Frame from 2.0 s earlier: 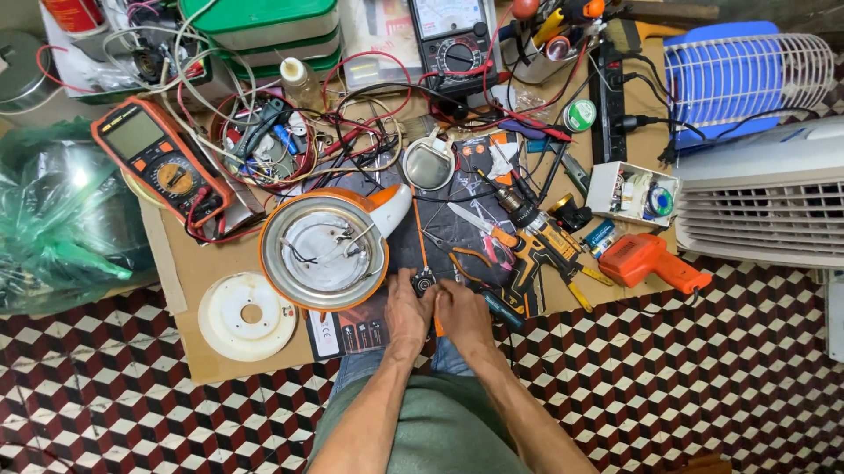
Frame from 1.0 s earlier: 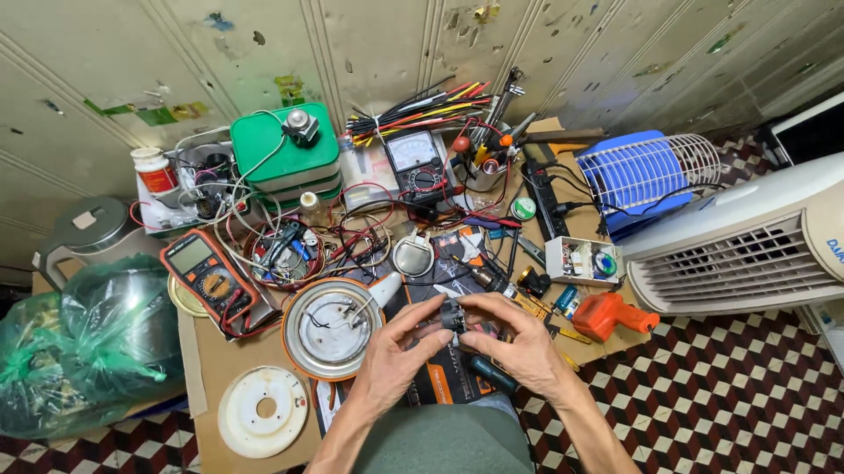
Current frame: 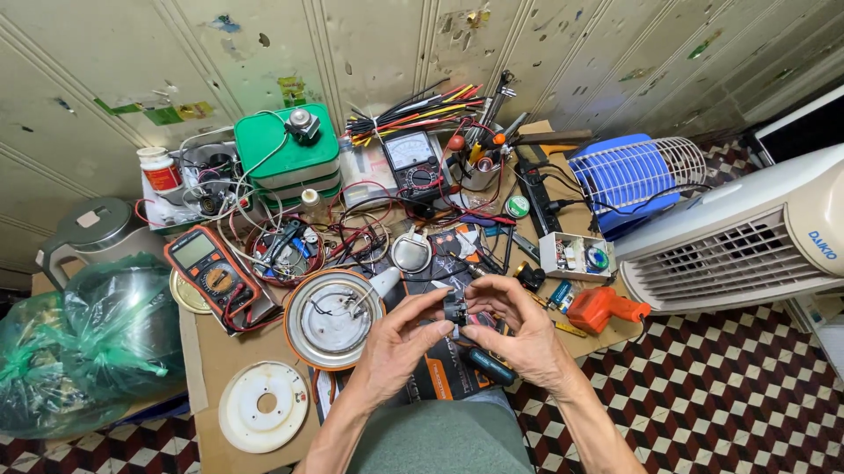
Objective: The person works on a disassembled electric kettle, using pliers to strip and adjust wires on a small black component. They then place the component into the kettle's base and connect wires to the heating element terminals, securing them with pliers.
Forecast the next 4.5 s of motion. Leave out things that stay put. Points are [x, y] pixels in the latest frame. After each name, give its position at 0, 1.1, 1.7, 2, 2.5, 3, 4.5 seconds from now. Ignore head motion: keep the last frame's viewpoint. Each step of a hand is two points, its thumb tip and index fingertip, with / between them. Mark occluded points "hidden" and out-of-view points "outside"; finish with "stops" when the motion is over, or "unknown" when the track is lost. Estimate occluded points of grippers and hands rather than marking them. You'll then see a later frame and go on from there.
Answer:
small black round kettle connector: [455, 308] [442, 321] [414, 340] [398, 361] [359, 380] [304, 348] [315, 332]
left hand: [446, 331]/[450, 294] [440, 346]/[426, 306] [415, 374]/[397, 349] [405, 385]/[394, 369] [358, 409]/[360, 398] [287, 372]/[299, 370] [297, 350]/[307, 350]
right hand: [467, 335]/[473, 285] [469, 322]/[454, 309] [434, 335]/[419, 327] [418, 355]/[403, 351] [383, 370]/[375, 375] [339, 331]/[336, 310] [340, 303]/[338, 302]

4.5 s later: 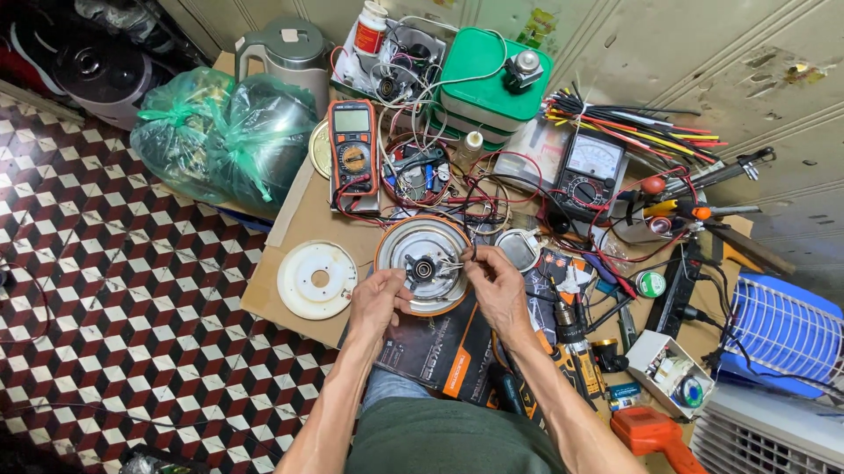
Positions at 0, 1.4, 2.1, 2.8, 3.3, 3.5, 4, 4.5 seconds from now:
left hand: [401, 273]/[406, 278] [404, 275]/[409, 278] [405, 272]/[406, 270] [405, 274]/[408, 272] [406, 268]/[404, 275] [402, 267]/[397, 274] [405, 274]/[403, 263] [388, 291]/[389, 276]
right hand: [468, 265]/[465, 262] [468, 265]/[465, 262] [469, 266]/[466, 262] [469, 267]/[467, 263] [468, 268]/[466, 264] [469, 267]/[466, 263] [468, 270]/[467, 254] [555, 335]/[548, 325]

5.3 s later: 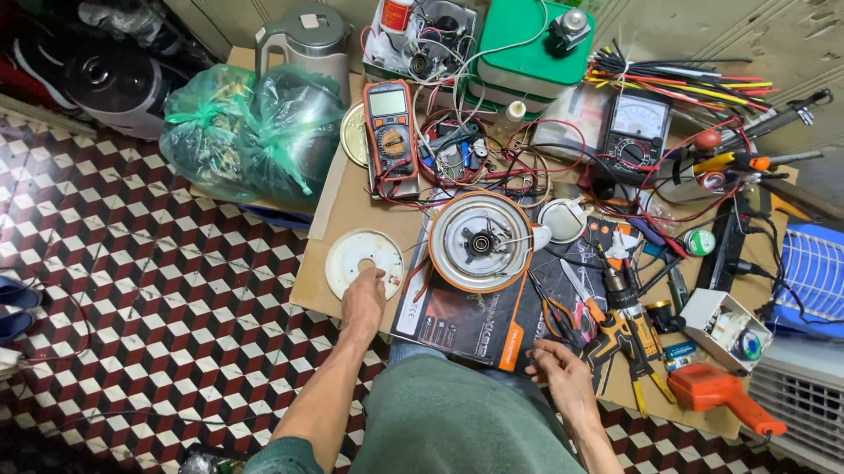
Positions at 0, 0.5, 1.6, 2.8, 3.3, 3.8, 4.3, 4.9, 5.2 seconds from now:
left hand: [380, 282]/[381, 272] [388, 285]/[389, 278] [391, 278]/[390, 275] [458, 282]/[473, 289] [456, 285]/[462, 288] [458, 242]/[457, 236] [469, 242]/[470, 237] stops
right hand: [540, 352]/[535, 344] [509, 358]/[505, 350] [495, 360]/[491, 352] [484, 296]/[480, 284] [478, 299]/[472, 286] [527, 266]/[552, 259] [513, 259]/[532, 252] stops

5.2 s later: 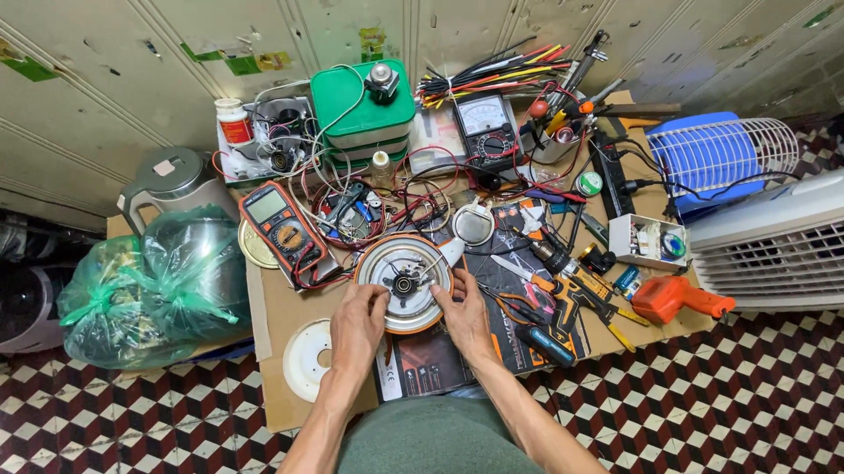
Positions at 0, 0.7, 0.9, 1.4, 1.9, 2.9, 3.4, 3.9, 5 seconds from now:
left hand: [385, 296]/[382, 293] [390, 301]/[384, 291] [388, 297]/[384, 289] [386, 297]/[382, 289] [386, 295]/[382, 284] [390, 295]/[382, 287] [389, 295]/[381, 288] [390, 296]/[384, 288] [372, 291]/[361, 279]

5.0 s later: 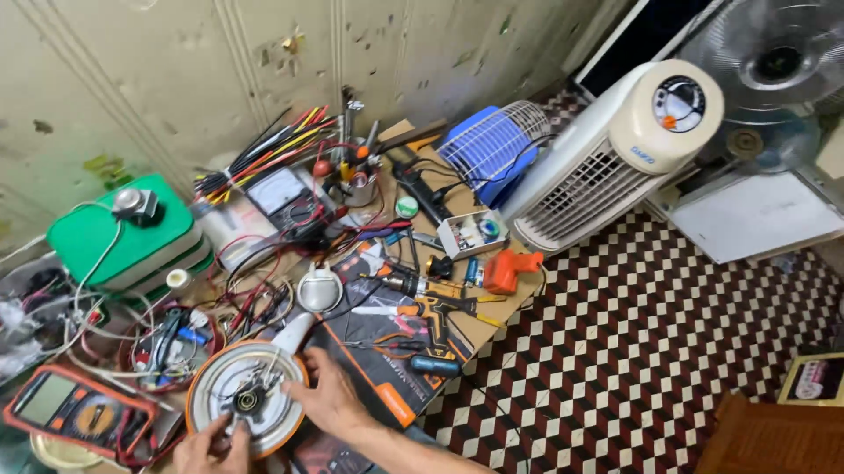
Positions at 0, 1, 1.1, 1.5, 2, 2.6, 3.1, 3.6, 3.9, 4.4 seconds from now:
small black round kettle connector: [247, 400] [252, 400] [247, 413] [234, 425] [235, 425] [226, 439] [239, 426] stops
orange electric kettle body with white handle: [247, 398] [249, 394] [243, 407] [237, 423] [240, 418] [235, 431] [244, 423] stops
right hand: [288, 384]/[306, 352] [254, 410]/[308, 347] [246, 425]/[300, 358] [240, 433]/[285, 366] [238, 429]/[283, 368] [229, 443]/[271, 390] [272, 441]/[328, 394] outside/[365, 460] [314, 453]/[341, 425] [226, 421]/[229, 400]

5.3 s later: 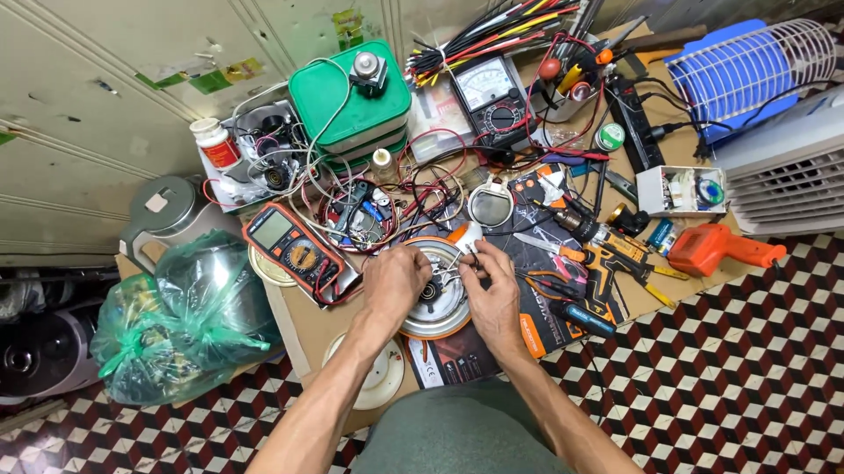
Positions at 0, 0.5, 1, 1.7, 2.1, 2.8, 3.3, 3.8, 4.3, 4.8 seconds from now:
left hand: [425, 269]/[423, 270] [424, 270]/[421, 269] [421, 266]/[419, 268] [421, 268]/[420, 272] [425, 270]/[419, 270] [422, 267]/[424, 263] [414, 269]/[425, 264] [416, 270]/[425, 263] [415, 269]/[424, 262] [406, 275]/[420, 265]

